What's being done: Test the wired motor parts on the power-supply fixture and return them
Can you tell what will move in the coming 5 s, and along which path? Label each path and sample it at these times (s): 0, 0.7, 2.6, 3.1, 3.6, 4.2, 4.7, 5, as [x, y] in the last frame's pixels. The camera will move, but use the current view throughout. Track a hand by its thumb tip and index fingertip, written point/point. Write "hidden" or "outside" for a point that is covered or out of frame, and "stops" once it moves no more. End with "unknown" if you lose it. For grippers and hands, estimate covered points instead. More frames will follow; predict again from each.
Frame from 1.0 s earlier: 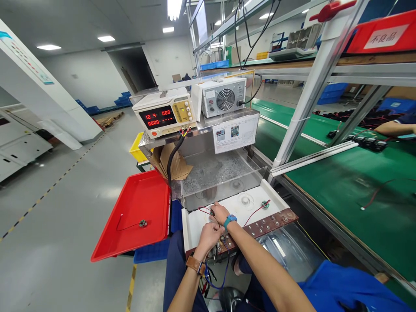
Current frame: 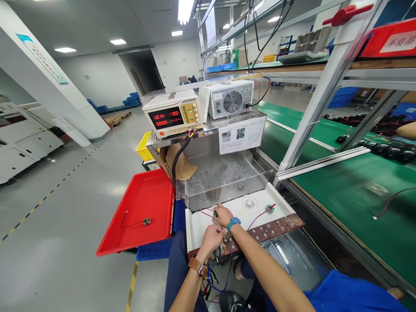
round motor stator with red-black wire: [216, 213] [216, 214] [406, 192] [406, 192] [406, 192] [406, 192] hidden hidden
round motor stator with red-black wire: hidden hidden hidden hidden outside [219, 212] [215, 215] [215, 214]
right hand: [214, 218]/[215, 214] [214, 218]/[215, 214] outside unknown

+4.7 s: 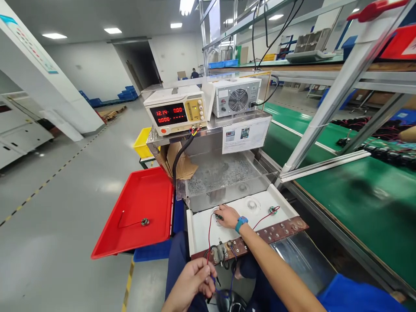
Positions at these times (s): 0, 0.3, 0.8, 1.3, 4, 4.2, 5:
round motor stator with red-black wire: [219, 217] [219, 215] [218, 216] [218, 215] [396, 199] stops
round motor stator with red-black wire: hidden hidden hidden hidden hidden outside [221, 216]
left hand: [212, 263]/[214, 272] [225, 231]/[226, 235] [230, 231]/[231, 234] [228, 231]/[229, 235] unknown

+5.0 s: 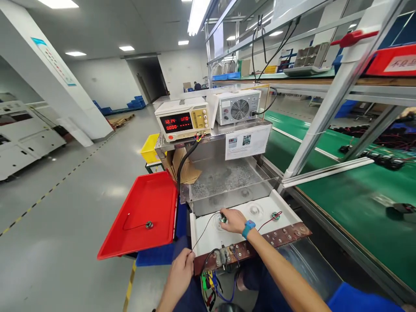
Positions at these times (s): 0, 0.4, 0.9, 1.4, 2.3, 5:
round motor stator with red-black wire: [224, 218] [221, 220] [222, 219] [223, 219] [222, 219] [399, 208]
left hand: [194, 251]/[194, 263] [210, 258]/[214, 267] [227, 235]/[225, 236] [231, 232]/[229, 233] [234, 237]/[229, 240] [265, 238]/[257, 219]
right hand: [223, 223]/[221, 216] [223, 224]/[217, 217] [221, 224]/[220, 219] [220, 223]/[220, 218] [220, 223]/[221, 219] outside

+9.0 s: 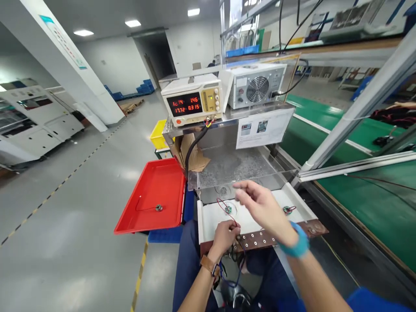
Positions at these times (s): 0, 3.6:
right hand: [238, 198]/[232, 190] [230, 213]/[229, 206]

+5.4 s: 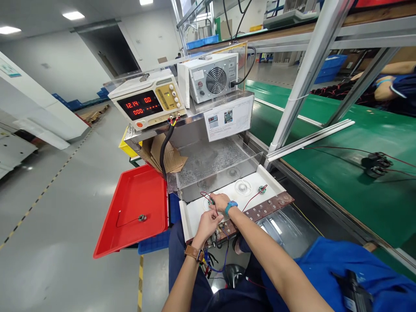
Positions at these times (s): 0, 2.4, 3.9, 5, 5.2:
left hand: [223, 215]/[217, 220] [219, 207]/[216, 207] [215, 254]/[222, 259] [212, 238]/[219, 248] [210, 226]/[214, 231]

